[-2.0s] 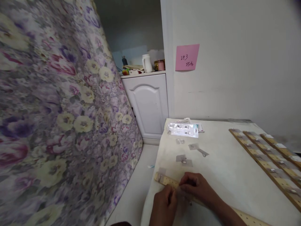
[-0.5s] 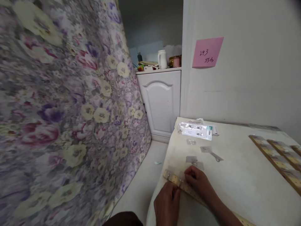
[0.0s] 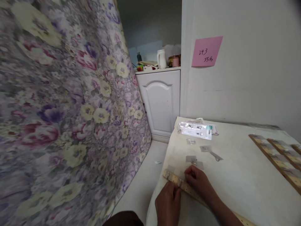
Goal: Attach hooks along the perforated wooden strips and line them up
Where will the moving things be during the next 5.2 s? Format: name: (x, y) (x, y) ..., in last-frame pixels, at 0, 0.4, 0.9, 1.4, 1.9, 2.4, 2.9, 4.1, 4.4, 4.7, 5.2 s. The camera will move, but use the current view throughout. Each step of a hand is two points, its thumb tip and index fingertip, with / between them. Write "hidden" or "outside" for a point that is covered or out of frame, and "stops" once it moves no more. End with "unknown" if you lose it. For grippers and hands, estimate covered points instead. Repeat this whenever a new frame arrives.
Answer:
left hand: (176, 191)/(179, 193) (176, 190)/(179, 193) (176, 190)/(179, 191) (176, 188)/(178, 192) (175, 188)/(178, 192) (175, 188)/(178, 192) (176, 188)/(178, 192) (172, 200)/(179, 187) (173, 200)/(179, 188) (172, 199)/(178, 184) (171, 198)/(178, 185)
right hand: (187, 176)/(187, 177) (186, 177)/(186, 177) (186, 177)/(186, 176) (186, 177)/(187, 177) (186, 177)/(187, 177) (187, 177)/(187, 176) (184, 177)/(187, 176) (184, 179)/(186, 176) (184, 179)/(186, 176) (187, 184)/(186, 176) (187, 186)/(185, 174)

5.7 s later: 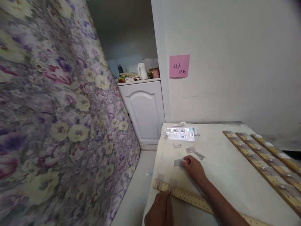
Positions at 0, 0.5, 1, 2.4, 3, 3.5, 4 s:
clear adhesive hook: (184, 163) (186, 167) (186, 194) (192, 191) (188, 193) stops
left hand: (165, 201)/(169, 193) (172, 199)/(175, 196) (179, 193)/(183, 202) (185, 205)/(188, 217) (187, 208)/(188, 210) (186, 204)/(189, 210) (184, 206)/(187, 206)
right hand: (184, 162)/(185, 163) (190, 167)/(190, 169) (196, 199)/(192, 201) (195, 187)/(197, 189) (192, 187)/(192, 189) stops

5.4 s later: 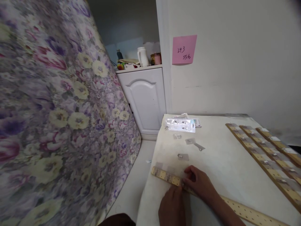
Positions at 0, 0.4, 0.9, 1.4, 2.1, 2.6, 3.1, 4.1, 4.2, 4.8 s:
perforated wooden strip: (209, 196) (209, 196) (209, 196) (209, 196) (212, 193) (201, 189) (199, 187) stops
clear adhesive hook: (182, 180) (182, 180) (182, 180) (182, 180) (177, 165) stops
clear adhesive hook: (183, 157) (183, 157) (183, 157) (183, 157) (183, 157) (183, 157) (184, 157) (189, 172) stops
left hand: (177, 200)/(180, 186) (175, 199)/(180, 186) (175, 198)/(180, 187) (174, 197)/(178, 185) (176, 196)/(180, 198) (176, 195)/(180, 195) (176, 194)/(180, 195) (179, 186)/(183, 183) (180, 185)/(183, 182) (181, 186)/(186, 181)
right hand: (186, 179)/(186, 175) (185, 180)/(186, 175) (186, 181)/(185, 173) (194, 184)/(194, 176) (200, 191)/(199, 186) (192, 171)/(193, 169) (189, 160)/(187, 155) (191, 167)/(191, 172) (190, 166)/(190, 171) (190, 169)/(187, 170)

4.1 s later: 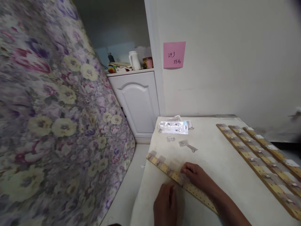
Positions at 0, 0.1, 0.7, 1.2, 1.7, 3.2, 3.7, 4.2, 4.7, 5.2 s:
left hand: (173, 191)/(177, 188) (174, 190)/(177, 187) (175, 191)/(180, 186) (175, 195)/(180, 183) (175, 197)/(180, 184) (174, 196)/(178, 184) (175, 198)/(179, 183) (175, 197)/(180, 184) (176, 196)/(180, 184) (176, 190)/(180, 186)

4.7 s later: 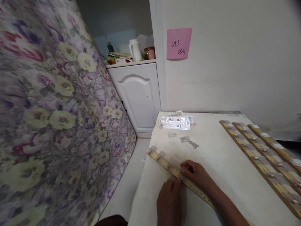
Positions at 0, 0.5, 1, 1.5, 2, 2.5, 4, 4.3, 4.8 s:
clear adhesive hook: (194, 144) (194, 144) (194, 144) (194, 144) (194, 144) (194, 144) (197, 154) (203, 173) (197, 183)
left hand: (175, 191)/(180, 179) (175, 186)/(180, 182) (179, 178)/(182, 179) (178, 181)/(182, 179) (175, 188)/(181, 178) (177, 186)/(182, 179) (175, 187)/(180, 181) (180, 194)/(184, 190) (185, 197)/(190, 194)
right hand: (184, 172)/(182, 168) (184, 171)/(181, 167) (184, 171)/(182, 168) (184, 171)/(181, 168) (184, 171)/(181, 167) (183, 174)/(181, 167) (203, 155)/(202, 157) (201, 170)/(203, 177) (199, 175)/(199, 182)

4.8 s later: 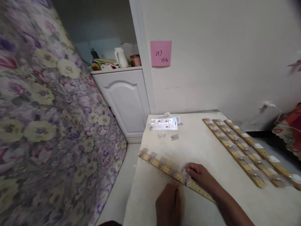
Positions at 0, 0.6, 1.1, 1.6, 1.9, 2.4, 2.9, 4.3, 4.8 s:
left hand: (175, 191)/(180, 187) (181, 186)/(184, 185) (181, 187)/(184, 184) (178, 194)/(183, 182) (178, 196)/(184, 182) (179, 197)/(184, 182) (182, 188)/(186, 184) stops
right hand: (186, 169)/(187, 175) (187, 170)/(187, 174) (188, 170)/(187, 174) (189, 170)/(188, 174) (189, 170)/(188, 174) (189, 170)/(189, 174) (189, 172)/(189, 175) (190, 172)/(188, 173) (189, 175)/(186, 171)

